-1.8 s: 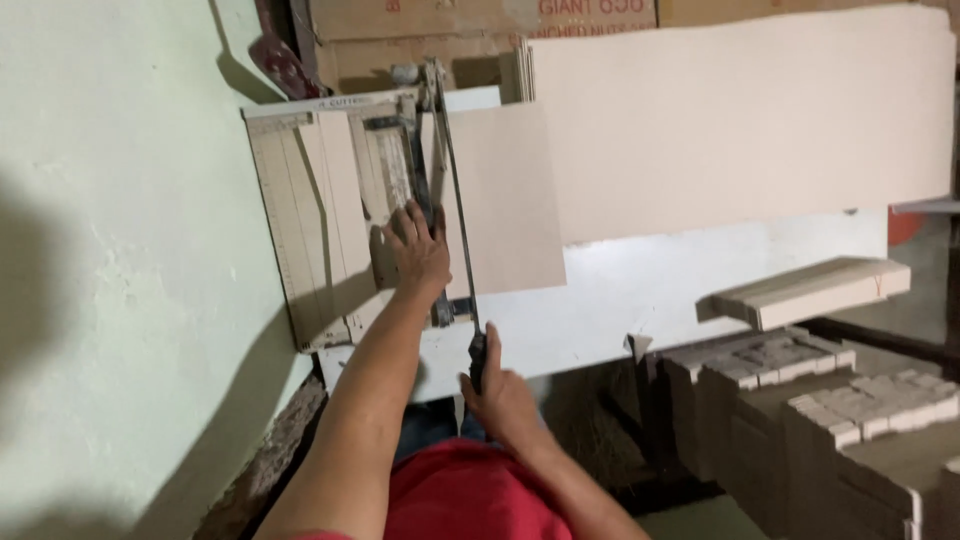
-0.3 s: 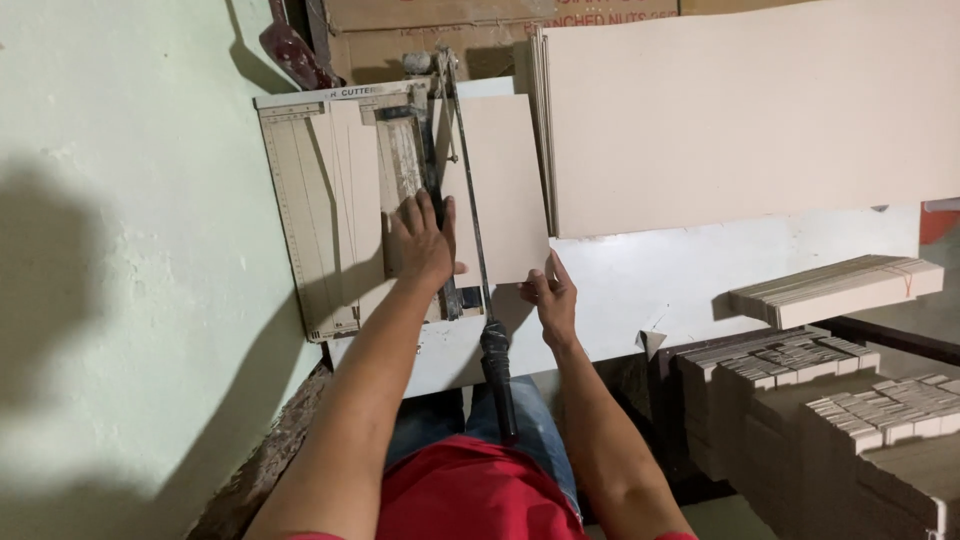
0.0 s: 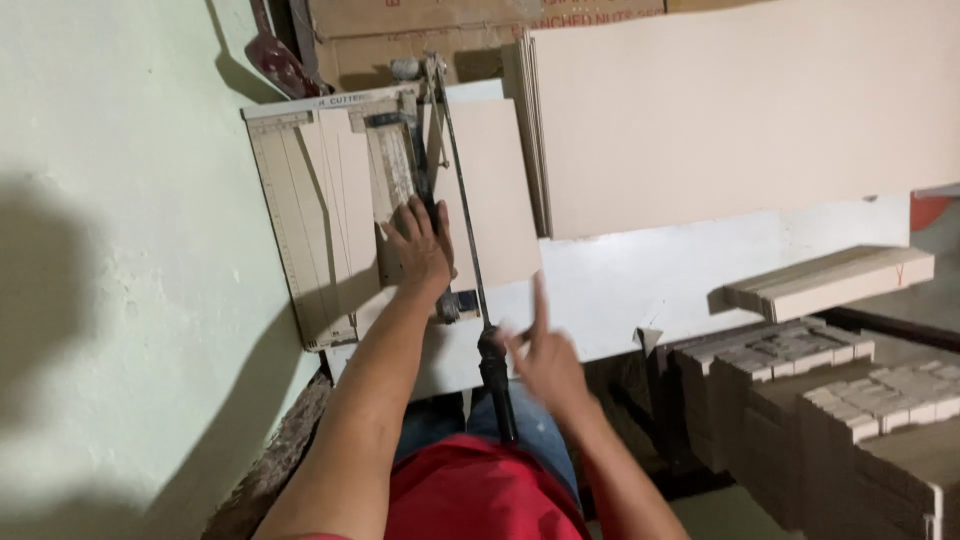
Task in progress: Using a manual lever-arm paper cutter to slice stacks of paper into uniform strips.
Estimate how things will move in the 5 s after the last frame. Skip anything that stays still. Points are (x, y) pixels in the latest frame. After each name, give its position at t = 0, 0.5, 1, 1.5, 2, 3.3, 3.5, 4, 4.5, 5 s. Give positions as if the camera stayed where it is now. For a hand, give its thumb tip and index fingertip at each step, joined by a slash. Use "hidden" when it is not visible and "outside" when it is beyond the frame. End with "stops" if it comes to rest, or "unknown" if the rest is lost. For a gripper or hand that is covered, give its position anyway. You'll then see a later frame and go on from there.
short beige paper sheet: (486, 192) (486, 192) (491, 188) (501, 206) (472, 191) (485, 193) (486, 189) (484, 202) (463, 219) (459, 221)
beige paper strip: hidden (443, 193) (411, 204) (348, 206) (345, 203) (345, 203) hidden hidden hidden hidden
beige paper strip: hidden hidden hidden hidden hidden (397, 211) (350, 205) (340, 213) stops
left hand: (452, 276)/(438, 204) (450, 271)/(440, 200) (439, 310)/(434, 300) (408, 275)/(407, 254) (461, 271)/(440, 202) (425, 282)/(433, 281) (393, 285)/(398, 284) (380, 269)/(357, 235) (366, 245)/(334, 200) (448, 248)/(433, 196)
right hand: (490, 326)/(533, 277) (479, 364)/(500, 316) (501, 278)/(548, 245) (535, 271)/(543, 253) (505, 253)/(517, 235) (492, 249)/(474, 247) (486, 248)/(477, 244) (487, 262)/(519, 227) (491, 263)/(491, 252) (493, 264)/(491, 255)

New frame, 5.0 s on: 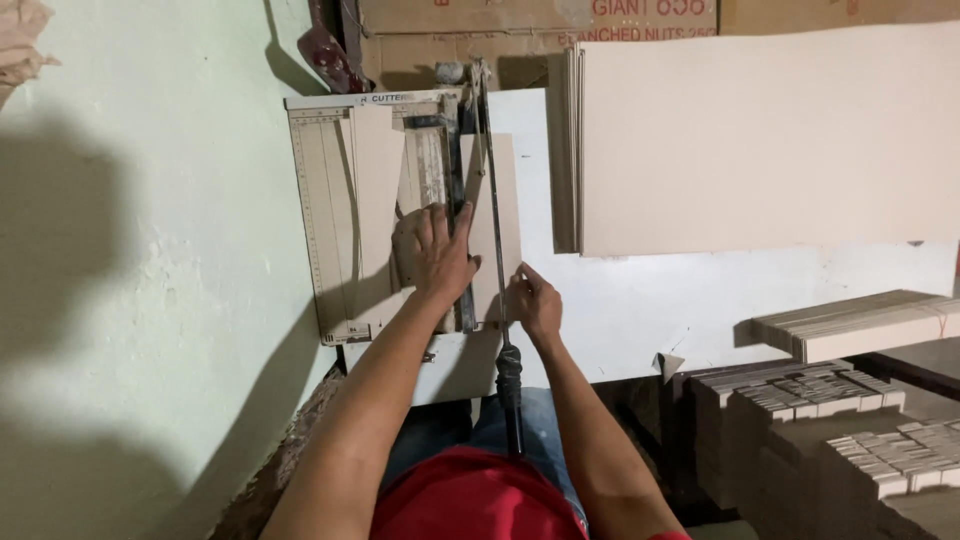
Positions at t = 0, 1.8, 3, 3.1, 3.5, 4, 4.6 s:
black-handled cutter lever arm: (501, 285) (501, 285) (501, 285) (501, 285) (501, 285) (501, 285) (491, 245)
short beige paper sheet: (490, 228) (496, 221) (483, 219) (481, 213) (478, 216) (478, 205) (472, 214)
beige paper strip: hidden hidden (402, 231) (377, 212) (373, 206) stops
left hand: (477, 255)/(467, 202) (455, 253)/(471, 246) (414, 328)/(413, 337) (393, 318)/(395, 325) (383, 287)/(391, 289) (478, 273)/(468, 215) (456, 265)/(470, 206)
right hand: (519, 274)/(518, 265) (521, 338)/(523, 317) (505, 290)/(504, 274) (503, 274)/(500, 262) (480, 244)/(478, 240) (487, 259)/(482, 250) (494, 376)/(513, 331)

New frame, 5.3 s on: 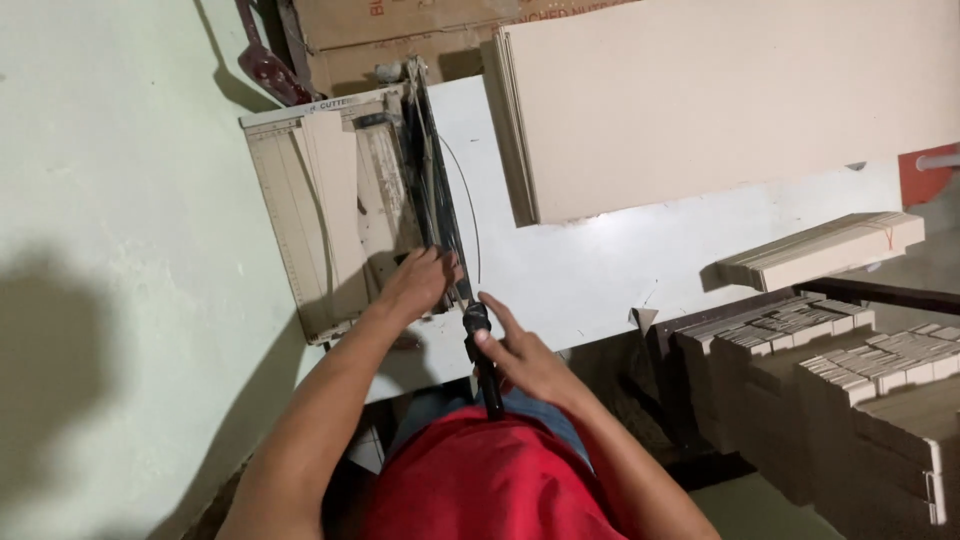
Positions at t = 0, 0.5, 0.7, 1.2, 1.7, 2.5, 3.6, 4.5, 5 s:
short beige paper sheet: (437, 210) (341, 228) (327, 209) (335, 199) (332, 209) stops
left hand: (459, 285)/(448, 282) (336, 214)/(326, 219) (310, 175)/(293, 172) (349, 201)/(308, 199) (439, 187)/(393, 144) (576, 196)/(543, 183) (559, 186)/(529, 171) (545, 46)/(515, 1) (566, 68)/(550, 64)
right hand: (480, 335)/(483, 300) (536, 303)/(543, 286) (545, 304)/(554, 290) (578, 334)/(588, 325) (609, 199)/(610, 213) (611, 210)/(621, 198) (586, 204)/(598, 213) (583, 198)/(604, 214) (588, 201)/(610, 215)

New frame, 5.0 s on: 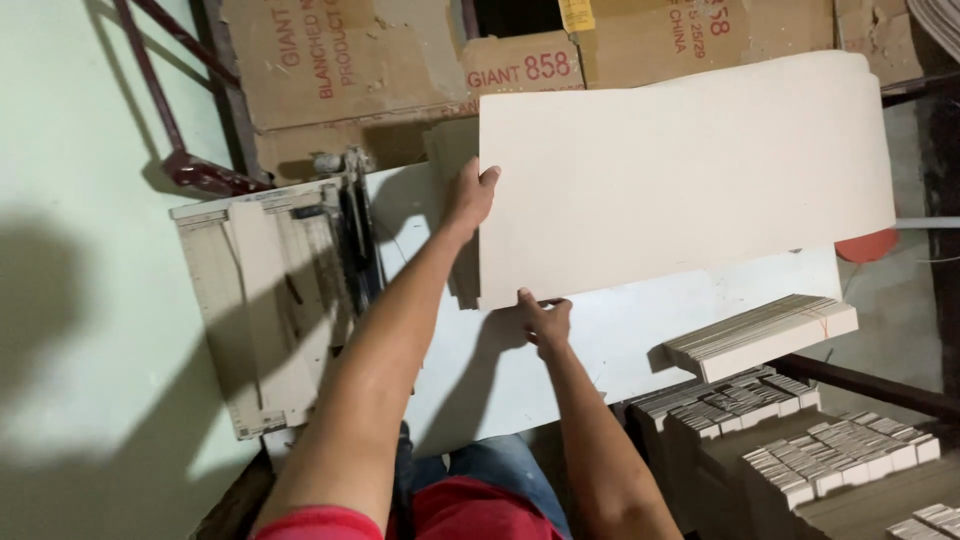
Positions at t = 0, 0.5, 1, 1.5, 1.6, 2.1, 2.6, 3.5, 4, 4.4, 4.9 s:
black-handled cutter lever arm: (375, 285) (375, 285) (375, 285) (375, 285) (375, 285) (375, 285) (375, 285) (385, 338) (391, 365) stops
long beige paper sheet: (686, 180) (675, 230) (638, 266) (631, 277) (615, 273) (601, 254) (579, 251) (567, 270) (579, 256) (569, 254) (606, 250)
beige paper strip: hidden hidden hidden hidden hidden hidden hidden (373, 294) (380, 325) (277, 292) (260, 304)
left hand: (501, 167)/(488, 159) (389, 280)/(370, 245) (331, 418)/(324, 397) (335, 420)/(329, 398) (344, 414)/(333, 393) (364, 363)/(349, 320) (370, 350)/(360, 286) (371, 347)/(367, 286) (386, 356)/(389, 360) (307, 355)/(308, 350) (279, 349)/(243, 315)
right hand: (528, 292)/(553, 302) (608, 339)/(616, 338) (554, 373)/(567, 381) (538, 378)/(551, 381) (515, 373)/(527, 374) (498, 353)/(505, 352) (489, 349)/(491, 363) (393, 462)/(422, 416) (406, 347)/(402, 326) (383, 352)/(382, 339) (504, 344)/(513, 355)

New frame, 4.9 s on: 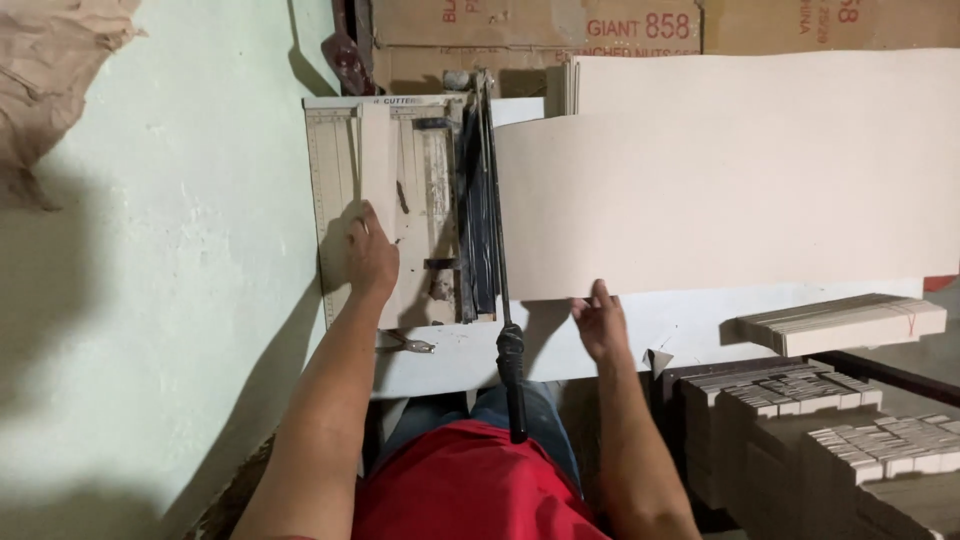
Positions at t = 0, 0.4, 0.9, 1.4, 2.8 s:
black-handled cutter lever arm: (502, 273) (502, 273) (502, 273) (495, 249) (494, 281)
beige paper strip: hidden hidden hidden (478, 203) (443, 236)
left hand: (393, 244)/(365, 205) (450, 249)/(434, 203) (469, 275)/(468, 211) (468, 275)/(470, 213) (443, 299)/(440, 307)
right hand: (599, 280)/(602, 295) (563, 290)/(564, 295) (544, 283)/(542, 297) (492, 367)/(510, 325) (599, 283)/(606, 297)

